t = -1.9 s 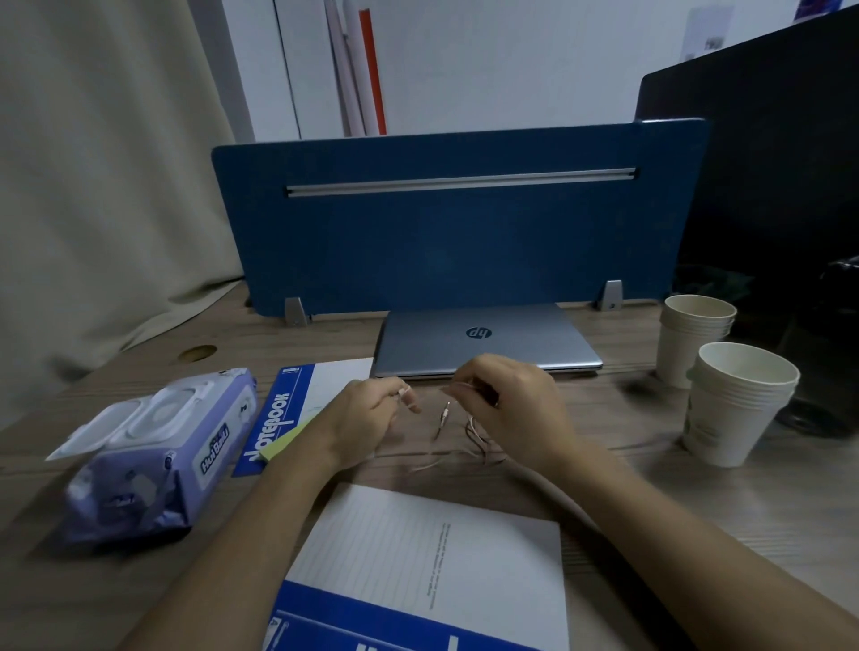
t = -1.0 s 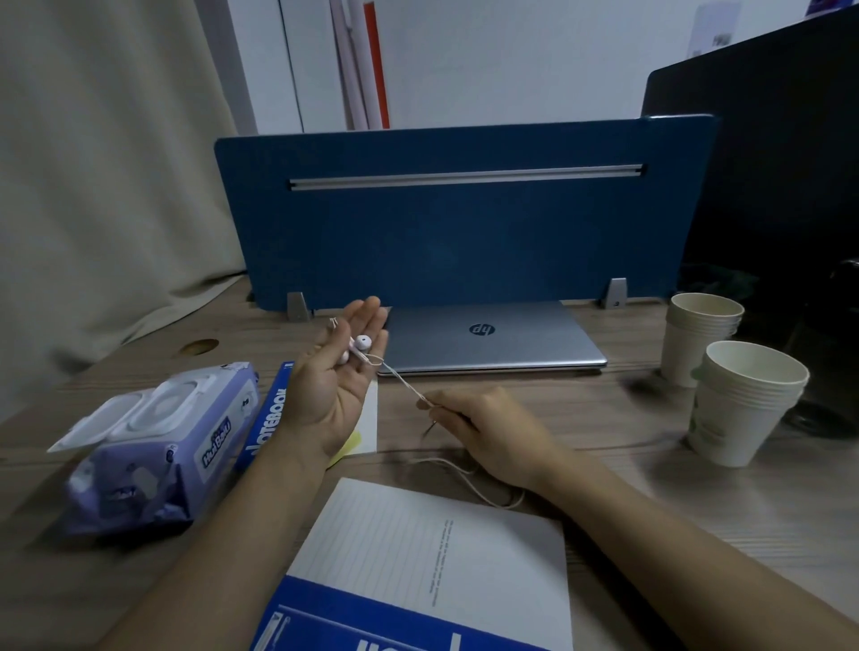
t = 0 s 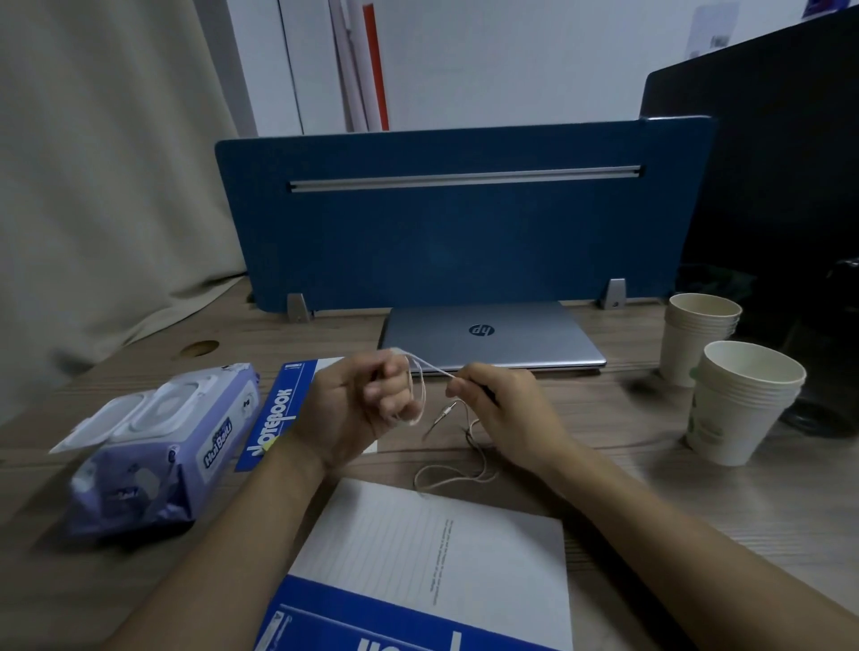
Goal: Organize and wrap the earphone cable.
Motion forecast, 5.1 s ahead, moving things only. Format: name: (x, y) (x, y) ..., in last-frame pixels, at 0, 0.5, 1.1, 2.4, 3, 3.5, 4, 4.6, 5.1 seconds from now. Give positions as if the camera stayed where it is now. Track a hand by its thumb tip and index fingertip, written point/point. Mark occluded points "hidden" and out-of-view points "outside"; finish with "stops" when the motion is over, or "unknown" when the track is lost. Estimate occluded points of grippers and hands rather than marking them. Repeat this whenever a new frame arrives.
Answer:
white wired earphones: (416, 368) (363, 343) (412, 397) (425, 408) (376, 358) (363, 347) (419, 396) (338, 336) (355, 352)
left hand: (394, 354)/(393, 373) (350, 324)/(371, 306) (415, 364)/(413, 422) (426, 379)/(440, 419) (362, 327)/(375, 345) (361, 342)/(384, 345) (411, 376)/(411, 418) (321, 320)/(348, 302) (348, 343)/(364, 327)
right hand: (451, 377)/(450, 392) (432, 411)/(425, 426) (440, 389)/(446, 408) (455, 379)/(450, 394) (481, 368)/(478, 389) (431, 422)/(428, 431) (475, 371)/(479, 376) (432, 423)/(423, 427) (408, 448)/(404, 447)

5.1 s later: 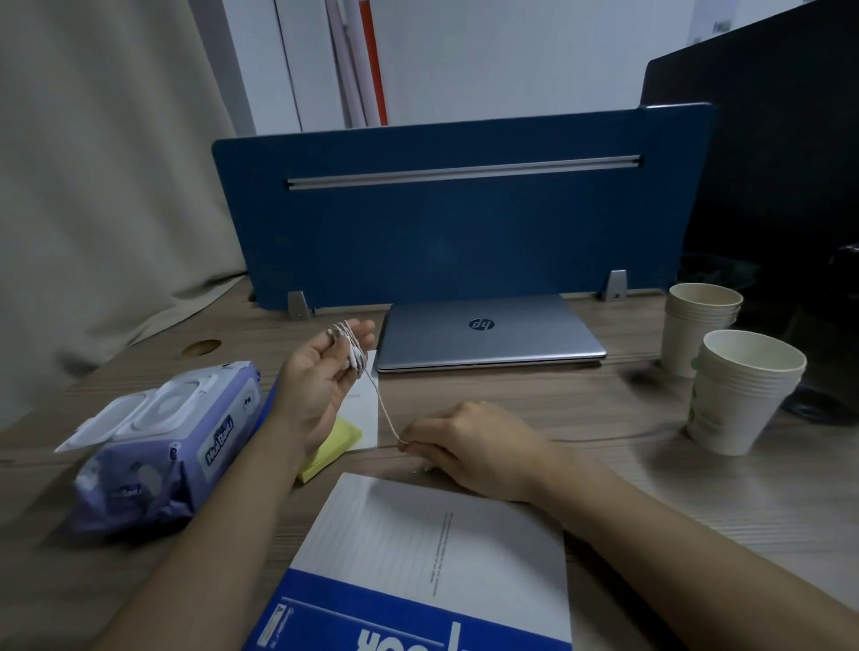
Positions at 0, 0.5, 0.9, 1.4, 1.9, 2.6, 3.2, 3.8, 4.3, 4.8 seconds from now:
white wired earphones: (353, 348) (422, 399) (424, 392) (383, 375) (364, 368) (370, 365) (355, 354) (426, 408) (407, 368) (419, 376)
left hand: (347, 339)/(362, 323) (420, 376)/(429, 415) (429, 363)/(417, 411) (368, 318)/(369, 367) (322, 318)/(340, 365) (362, 340)/(374, 340) (368, 358)/(380, 346) (433, 388)/(434, 415) (393, 341)/(409, 351) (402, 341)/(421, 357)
right hand: (407, 442)/(404, 441) (437, 374)/(437, 375) (479, 344)/(491, 355) (448, 387)/(444, 393) (429, 420)/(413, 413) (428, 428)/(421, 428) (426, 424)/(417, 430) (467, 358)/(479, 366) (442, 399)/(439, 402) (453, 359)/(452, 348)

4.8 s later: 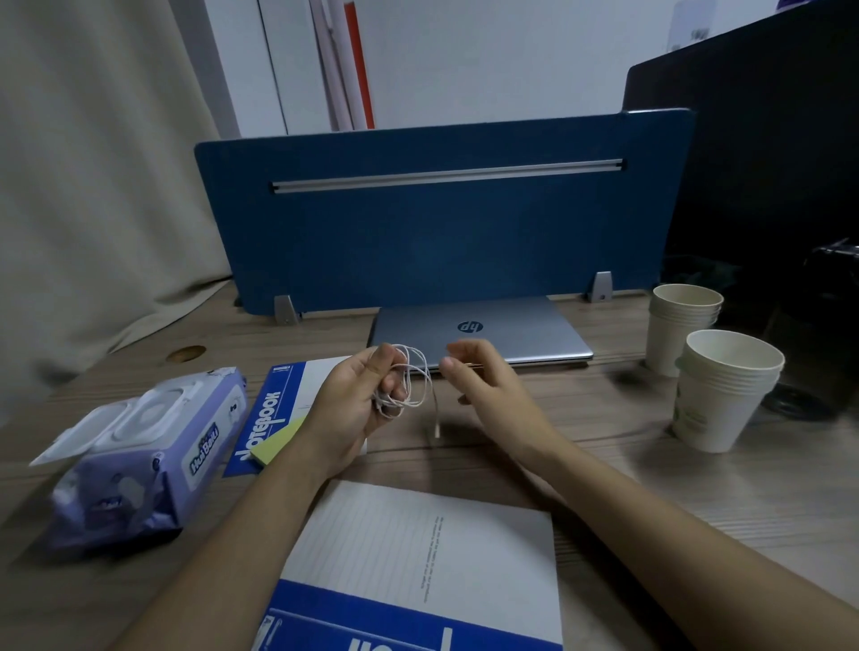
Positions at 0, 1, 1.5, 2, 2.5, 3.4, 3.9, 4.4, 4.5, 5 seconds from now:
white wired earphones: (408, 380) (429, 383) (429, 382) (439, 386) (430, 388) (435, 421) (434, 424) (437, 425) (433, 428) (429, 434)
left hand: (391, 345)/(410, 361) (417, 362)/(437, 376) (418, 365)/(436, 370) (426, 390)/(434, 392) (413, 377)/(424, 387) (422, 412)/(418, 425) (428, 407)/(428, 390) (430, 403)/(440, 377) (427, 405)/(438, 380) (410, 425)/(420, 416)
right hand: (441, 363)/(441, 351) (422, 390)/(434, 389) (438, 385)/(428, 392) (450, 370)/(447, 380) (447, 377)/(449, 389) (453, 412)/(454, 412) (443, 405)/(452, 399) (450, 398)/(442, 398) (444, 410)/(438, 409) (453, 434)/(446, 434)

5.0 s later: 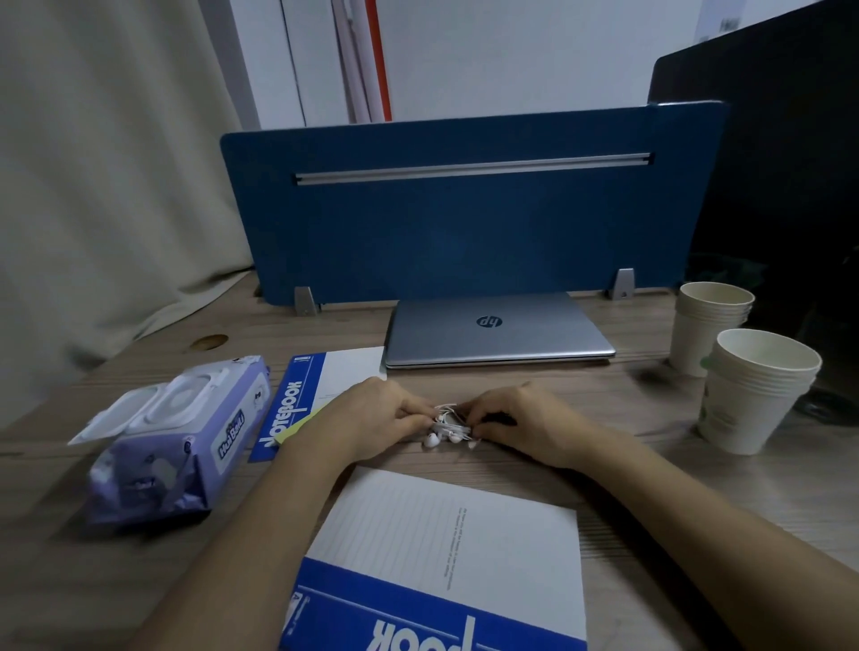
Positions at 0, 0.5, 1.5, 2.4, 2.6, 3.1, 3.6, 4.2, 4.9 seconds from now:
white wired earphones: (450, 427) (448, 433) (457, 422) (455, 420) (457, 414) (457, 414) (464, 414) (457, 422) (457, 427)
left hand: (430, 417)/(440, 409) (431, 434)/(446, 425) (440, 428)/(452, 417) (428, 406)/(452, 387) (414, 393)/(446, 378) (408, 382)/(435, 370) (453, 427)/(458, 392) (455, 402)/(449, 404) (425, 347)/(437, 376)
right hand: (473, 427)/(466, 427) (465, 435)/(472, 430) (474, 430)/(474, 411) (490, 416)/(466, 389) (495, 408)/(471, 383) (540, 376)/(518, 365) (516, 405)/(485, 399) (471, 415)/(462, 379) (478, 380)/(482, 397)

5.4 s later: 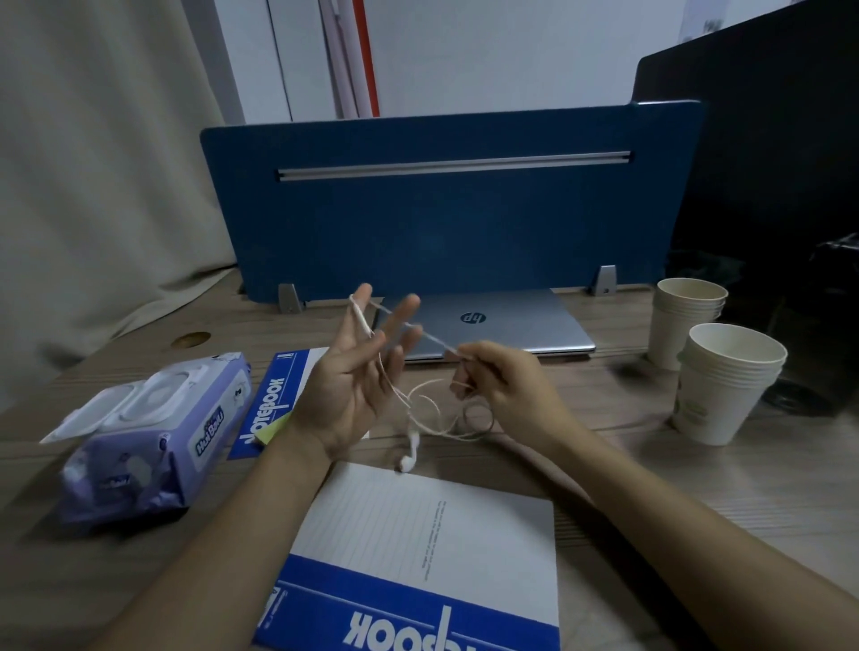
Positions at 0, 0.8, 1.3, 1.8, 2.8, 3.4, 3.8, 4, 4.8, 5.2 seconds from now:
white wired earphones: (419, 400) (433, 407) (399, 357) (416, 381) (448, 380) (401, 406) (431, 405) (432, 397) (406, 396) (436, 370)
left hand: (386, 333)/(377, 283) (417, 367)/(398, 316) (332, 325)/(337, 359) (394, 315)/(419, 321) (405, 382)/(402, 384) (363, 314)/(370, 342) (433, 366)/(424, 402) (442, 348)/(435, 419) (350, 302)/(367, 333) (438, 363)/(429, 397)
right hand: (472, 364)/(449, 365) (463, 381)/(453, 383) (490, 363)/(500, 393) (393, 441)/(394, 385) (478, 374)/(479, 393) (406, 415)/(412, 435) (437, 385)/(445, 391) (442, 373)/(455, 379) (397, 430)/(389, 421) (434, 396)/(433, 419)

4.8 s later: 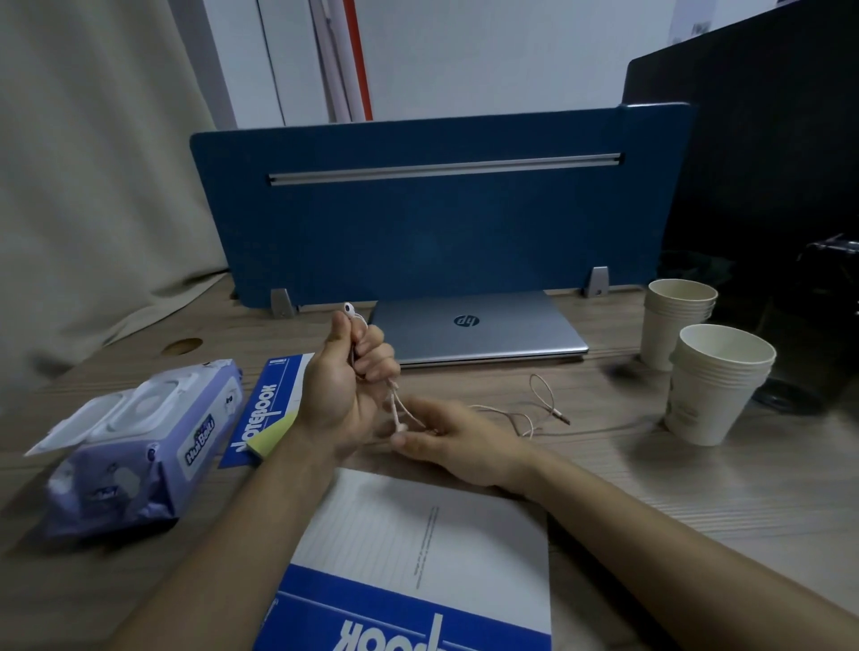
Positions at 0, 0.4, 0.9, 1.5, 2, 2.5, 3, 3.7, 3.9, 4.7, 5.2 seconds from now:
white wired earphones: (397, 401) (428, 375) (400, 367) (395, 375) (386, 350) (375, 351) (433, 410) (422, 370) (428, 376) (435, 380) (417, 379)
left hand: (341, 308)/(358, 338) (431, 368)/(421, 401) (379, 321)/(402, 378) (388, 337)/(401, 376) (362, 311)/(391, 350) (380, 342)/(385, 370) (436, 364)/(429, 422) (419, 385)/(421, 396) (427, 394)/(426, 403) (447, 403)/(431, 405) (428, 409)/(408, 392)
right hand: (389, 436)/(381, 426) (426, 401)/(425, 424) (450, 365)/(451, 387) (423, 397)/(425, 401) (430, 389)/(425, 400) (405, 422)/(399, 417) (476, 345)/(472, 344) (462, 366)/(460, 376) (469, 360)/(466, 366) (461, 362)/(462, 369) (463, 367)/(462, 374)

